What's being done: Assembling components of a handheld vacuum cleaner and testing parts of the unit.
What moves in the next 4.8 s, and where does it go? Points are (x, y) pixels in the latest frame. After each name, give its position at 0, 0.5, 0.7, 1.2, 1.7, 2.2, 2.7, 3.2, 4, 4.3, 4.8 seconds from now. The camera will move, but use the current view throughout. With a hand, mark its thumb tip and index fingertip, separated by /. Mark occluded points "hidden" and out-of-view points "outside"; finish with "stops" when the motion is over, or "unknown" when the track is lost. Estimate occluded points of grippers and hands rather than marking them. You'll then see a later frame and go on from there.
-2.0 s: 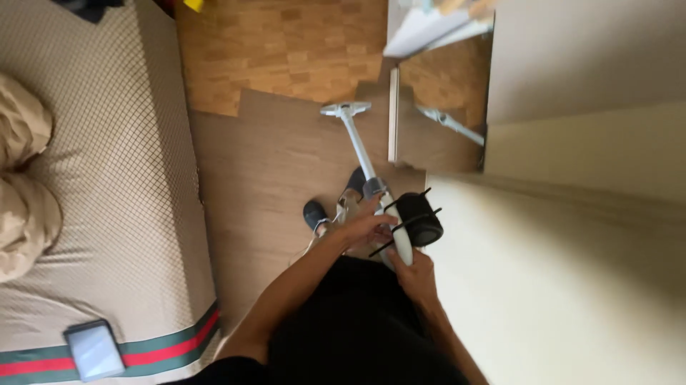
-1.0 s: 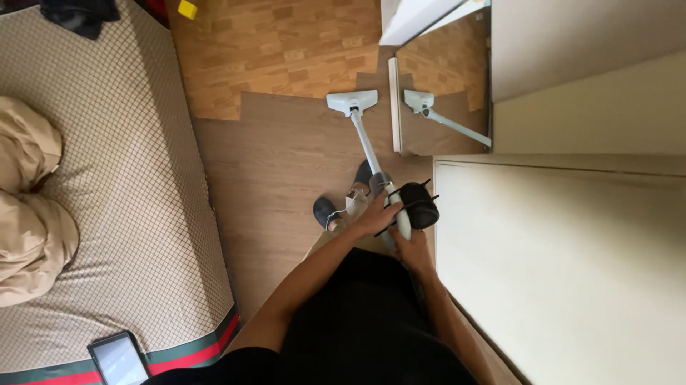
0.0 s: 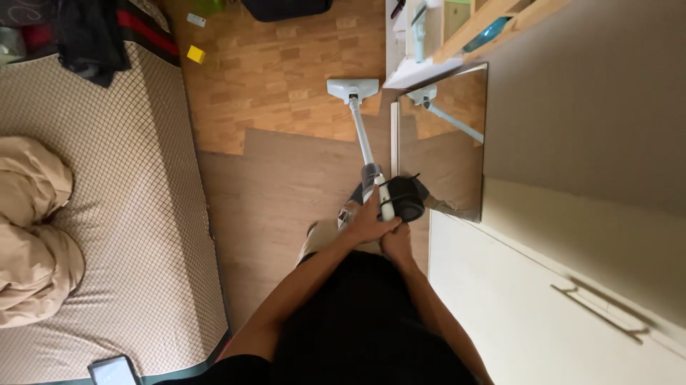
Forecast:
white stick vacuum with black cylinder attached: (372, 173) (362, 122) (356, 92) (341, 35) outside outside outside (361, 38) (327, 73) (337, 62) (358, 42)
left hand: (398, 221)/(373, 182) (380, 170)/(360, 133) (373, 141)/(354, 106) (354, 84)/(340, 51) (380, 32)/(360, 4) outside (400, 24)/outside (379, 86)/(361, 56) (322, 125)/(322, 87) (330, 114)/(330, 77) (354, 93)/(348, 59)
right hand: (383, 223)/(381, 229) (363, 173)/(361, 176) (358, 150)/(356, 154) (338, 82)/(343, 80) (363, 38)/(360, 42) (384, 17)/(384, 24) (384, 34)/(383, 41) (365, 87)/(365, 90) (305, 133)/(301, 136) (317, 120)/(313, 126) (342, 100)/(345, 97)

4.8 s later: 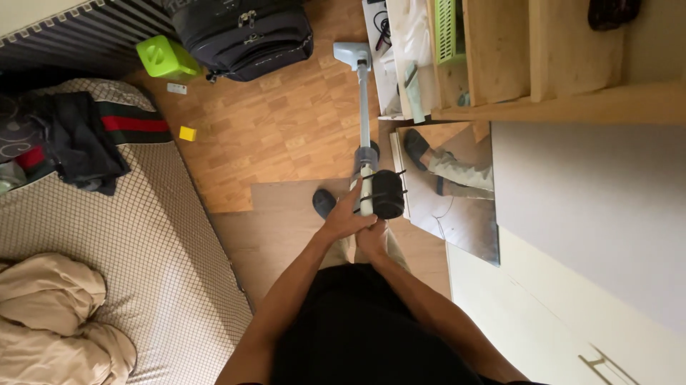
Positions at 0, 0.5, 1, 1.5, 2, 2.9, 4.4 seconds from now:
white stick vacuum with black cylinder attached: (367, 157) (377, 121) (377, 97) (382, 150) (380, 201) (400, 228) (347, 192)
left hand: (375, 219)/(360, 176) (392, 181)/(372, 145) (393, 155)/(372, 118) (396, 207)/(376, 168) (395, 259)/(375, 217) (440, 280)/(405, 246) (392, 237)/(358, 204)
right hand: (361, 216)/(363, 207) (378, 187)/(375, 185) (376, 164)/(377, 160) (388, 214)/(385, 208) (382, 255)/(383, 238) (433, 286)/(430, 280) (379, 243)/(381, 250)

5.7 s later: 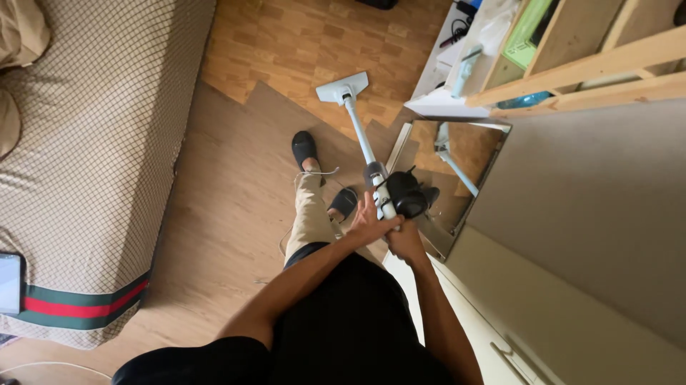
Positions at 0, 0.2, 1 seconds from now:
white stick vacuum with black cylinder attached: (375, 172) (367, 154) (332, 55)
left hand: (401, 221)/(372, 185) (394, 200)/(365, 165) (357, 98)/(336, 65)
right hand: (385, 227)/(385, 230) (378, 210)/(377, 212) (341, 116)/(343, 120)

